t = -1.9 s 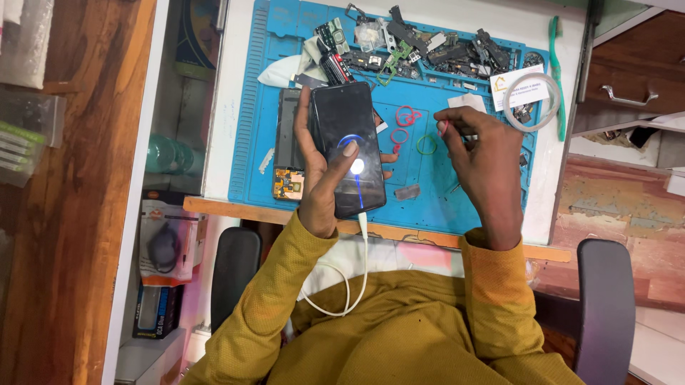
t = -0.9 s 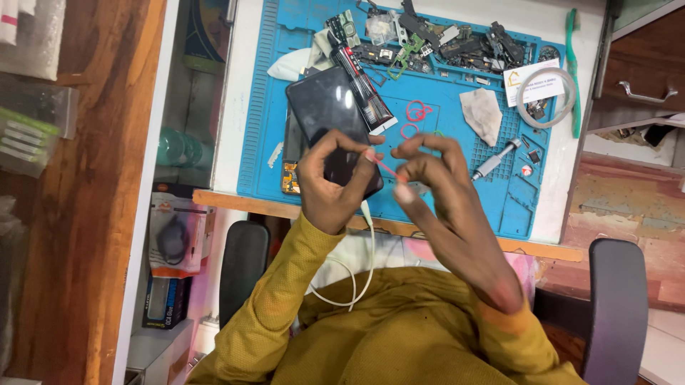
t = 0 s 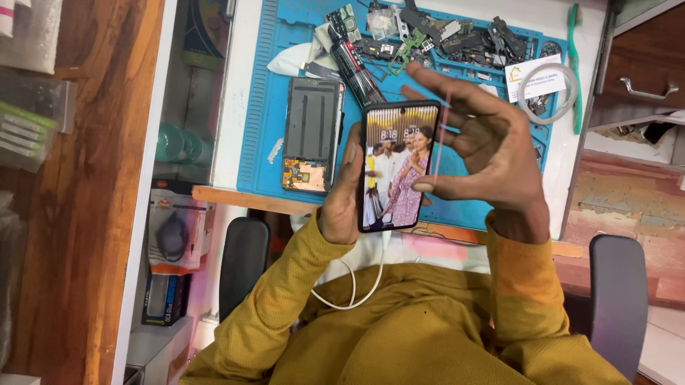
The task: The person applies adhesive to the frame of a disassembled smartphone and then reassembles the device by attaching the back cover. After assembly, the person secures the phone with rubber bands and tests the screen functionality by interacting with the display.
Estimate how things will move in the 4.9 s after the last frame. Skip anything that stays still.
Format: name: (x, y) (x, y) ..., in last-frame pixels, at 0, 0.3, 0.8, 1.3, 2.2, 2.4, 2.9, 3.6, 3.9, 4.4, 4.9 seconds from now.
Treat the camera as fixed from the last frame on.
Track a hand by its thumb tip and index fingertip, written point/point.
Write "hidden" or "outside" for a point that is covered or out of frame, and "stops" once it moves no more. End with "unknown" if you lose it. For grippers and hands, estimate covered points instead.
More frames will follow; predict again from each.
smartphone with white back: (396, 166) (401, 175) (410, 188) (409, 190) (349, 145) (341, 149) (348, 149) (361, 146) (405, 199) (474, 174) (362, 141)
white charging cable: (359, 303) (357, 302) (356, 303) (354, 302) (357, 299) (356, 301) (352, 307) (354, 308) (331, 334) (293, 231) (278, 167)
red rubber band: (440, 144) (437, 143) (455, 174) (442, 179) hidden hidden hidden hidden hidden hidden hidden
left hand: (354, 154)/(382, 117) (357, 153)/(419, 165) (374, 171)/(422, 178) (374, 188)/(418, 180) (298, 124)/(354, 117) (288, 130)/(327, 127) (304, 121)/(357, 115) (320, 125)/(377, 112) (402, 170)/(394, 117) (440, 267)/(429, 257) (308, 112)/(352, 79)
right hand: (423, 186)/(427, 79) (417, 190)/(401, 109) (440, 223)/(403, 122) (423, 220)/(391, 143) (414, 176)/(394, 162) (433, 164)/(421, 144) (390, 211)/(385, 167) (395, 216)/(394, 167) (463, 162)/(444, 145) (533, 156)/(518, 145) (443, 170)/(435, 165)

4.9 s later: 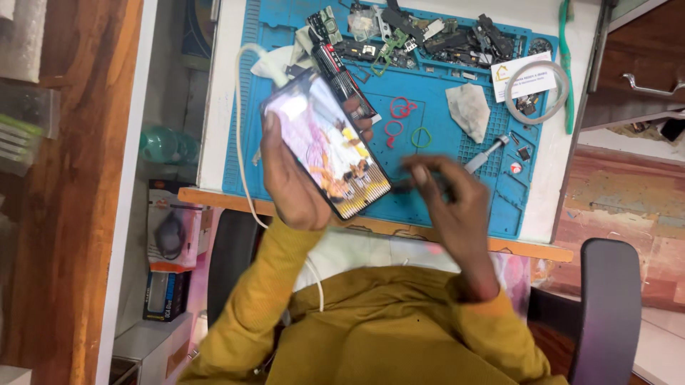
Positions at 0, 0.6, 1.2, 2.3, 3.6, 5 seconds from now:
smartphone with white back: (326, 144) (349, 162) (367, 183) (333, 182) (336, 181) (332, 151)
white charging cable: (242, 171) (266, 172) (268, 177) (246, 169) (219, 180) (206, 175)
green rubber band: (421, 138) (394, 144) (444, 194) (370, 184) hidden hidden
red rubber band: (390, 141) hidden hidden hidden (387, 135) (457, 161)
left hand: (268, 117)/(317, 82) (376, 151)/(372, 122) (390, 179)/(388, 179) (261, 139)/(342, 105) (326, 143)/(292, 109) (280, 131)/(307, 92)
right hand: (415, 171)/(408, 166) (396, 154)/(395, 146) (480, 199)/(442, 129) (378, 246)/(379, 217) (389, 144)/(390, 139) (414, 199)/(455, 94)

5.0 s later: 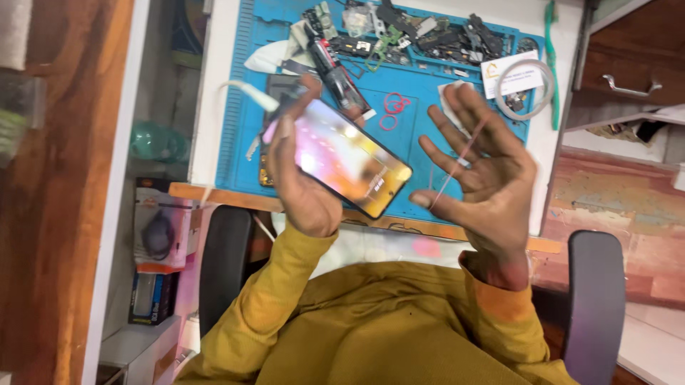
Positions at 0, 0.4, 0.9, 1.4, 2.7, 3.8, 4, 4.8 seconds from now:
smartphone with white back: (337, 153) (373, 151) (385, 181) (383, 163) (379, 157) (314, 149) (338, 158) (337, 152)
white charging cable: (212, 176) (227, 185) (227, 222) (212, 248) (206, 255) (194, 265) (194, 259) (207, 263)
red rubber band: hidden hidden hidden (396, 168) (397, 166) hidden hidden (343, 129)
green rubber band: hidden hidden hidden (372, 147) hidden (297, 142) (328, 140) (369, 155)
red rubber band: (458, 163) (423, 171) (428, 179) (455, 166) (410, 133) (313, 97) (348, 108) (349, 106)
red rubber band: (404, 103) (404, 103) (404, 103) hidden hidden (393, 105) (405, 99) (401, 157)
left hand: (286, 133)/(313, 95) (365, 176)/(267, 118) (370, 233)/(401, 143) (403, 205)/(385, 109) (395, 197)/(382, 105) (339, 185)/(309, 115) (352, 203)/(346, 124) (331, 196)/(380, 130)
right hand: (418, 200)/(458, 98) (396, 196)/(411, 132) (420, 221)/(415, 155) (590, 238)/(563, 180) (453, 169)/(470, 109) (397, 106)/(393, 97) (414, 98)/(413, 93) (464, 136)/(453, 156)

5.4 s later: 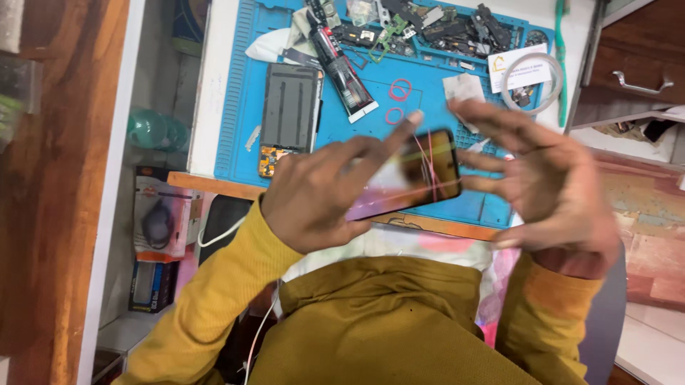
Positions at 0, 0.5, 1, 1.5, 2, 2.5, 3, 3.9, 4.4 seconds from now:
smartphone with white back: (385, 180) (384, 186) (374, 148) (426, 180) (394, 167) (376, 154) (370, 157) (370, 144) (325, 135)
white charging cable: (205, 243) (207, 234) (210, 245) (218, 261) (210, 249) (209, 255) (206, 256) (207, 254) (207, 246)
red rubber band: (412, 194) (400, 201) (378, 138) (392, 161) (404, 181) (386, 164) (381, 167) (381, 151) (337, 135)
green rubber band: (412, 157) (390, 171) (360, 129) (442, 167) (409, 144) (364, 137) (357, 139) (355, 126) (304, 136)
red rubber band: (426, 164) (425, 176) (392, 95) (463, 164) (437, 148) (404, 129) (393, 126) (389, 115) (316, 88)
red rubber band: (406, 175) (404, 195) (415, 161) (463, 175) (405, 167) (376, 154) (371, 152) (370, 142) (323, 120)
red rubber band: (394, 115) (394, 115) (394, 115) (394, 115) (394, 115) hidden hidden hidden (427, 111)
left hand: (389, 212)/(405, 119) (372, 226)/(387, 145) (384, 200)/(370, 126) (402, 199)/(415, 147) (385, 213)/(396, 119) (373, 206)/(353, 114) (374, 208)/(346, 120) (377, 187)/(340, 111) (346, 175)/(313, 97)
right hand: (496, 237)/(474, 108) (411, 242)/(400, 194) (545, 252)/(545, 193) (419, 205)/(470, 72) (463, 154)/(460, 114) (386, 183)/(418, 104) (389, 171)/(404, 102) (390, 134)/(389, 116) (439, 105)/(437, 97)

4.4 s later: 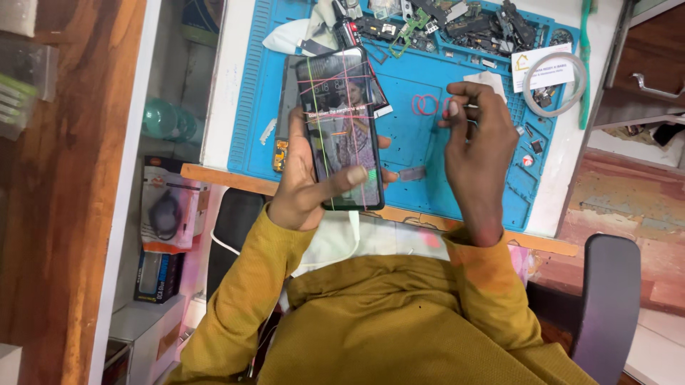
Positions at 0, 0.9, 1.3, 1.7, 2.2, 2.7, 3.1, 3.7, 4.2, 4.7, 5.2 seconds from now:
smartphone with white back: (341, 130) (371, 127) (367, 130) (389, 207) (404, 209) (404, 187) (405, 151) (476, 196) (435, 209) (410, 137) (429, 145)
white charging cable: (219, 242) (230, 245) (229, 252) (278, 261) (218, 250) (220, 249) (231, 253) (223, 263) (214, 258) (224, 263) (236, 257)
red rubber band: (354, 130) (390, 113) hidden hidden hidden hidden hidden hidden hidden hidden hidden
green rubber band: (320, 130) (353, 113) hidden hidden hidden hidden hidden hidden hidden hidden hidden
red rubber band: (334, 81) (372, 77) hidden hidden hidden (445, 158) (476, 165) (531, 178) (485, 196) hidden hidden
red rubber band: (340, 114) (372, 114) hidden hidden hidden hidden hidden hidden hidden hidden (432, 136)
red rubber band: (444, 108) (419, 162) (467, 181) (449, 193) (428, 207) (422, 218) (454, 193) (537, 211) (439, 204) (431, 178) (424, 155)
left hand: (364, 173)/(329, 90) (408, 162)/(401, 154) (384, 167)/(376, 164) (385, 240)/(406, 141) (360, 248)/(413, 164) (393, 237)/(368, 161) (413, 225)/(387, 150) (420, 235)/(447, 173) (382, 254)/(413, 169) (416, 206)/(380, 118) (370, 169)/(385, 133)
right hand: (457, 101)/(455, 93) (432, 162)/(420, 167) (587, 194)/(572, 139) (453, 226)/(424, 134) (427, 242)/(397, 179) (437, 253)/(415, 180) (660, 288)/(593, 239) (473, 242)/(525, 100) (519, 216)/(452, 173) (452, 183)/(455, 117) (441, 179)/(468, 105)

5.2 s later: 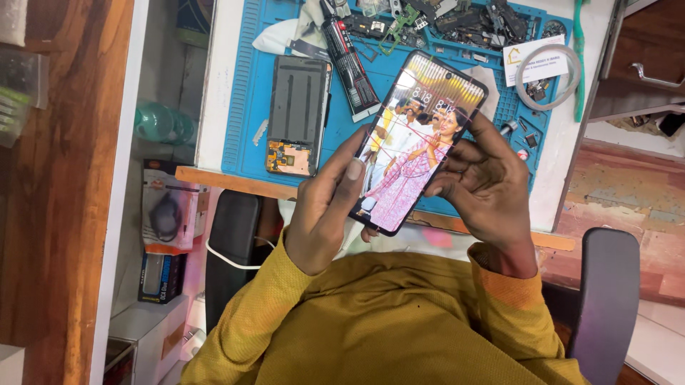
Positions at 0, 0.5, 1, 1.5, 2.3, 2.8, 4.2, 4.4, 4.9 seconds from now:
smartphone with white back: (415, 143) (371, 150) (361, 142) (353, 118) (374, 201) (358, 203) (333, 137) (312, 115) (414, 211)
white charging cable: (225, 259) (216, 267) (210, 270) (217, 262) (275, 288) (269, 287) (212, 264) (219, 260) (204, 268)
red rubber band: (417, 134) (376, 131) (365, 115) (354, 99) hidden hidden hidden (309, 107) hidden
red rubber band: (409, 153) (368, 163) hidden hidden hidden hidden hidden hidden hidden
red rubber band: hidden hidden (430, 93) (395, 172) (423, 175) (362, 199) (438, 260) (428, 226) (464, 249)
left hand: (354, 169)/(371, 133) (338, 162)/(351, 135) (369, 164)/(302, 101) (375, 157)/(372, 158) (362, 231)/(389, 137) (359, 263)/(386, 140) (369, 193)/(329, 130) (373, 177)/(313, 113) (381, 252)/(395, 179)
right hand: (429, 177)/(454, 101) (444, 115)/(441, 92) (438, 103)/(440, 101) (434, 184)/(414, 193) (439, 208)/(396, 143) (380, 219)/(354, 178) (582, 318)/(506, 304) (575, 240)/(574, 142) (419, 276)/(443, 134)

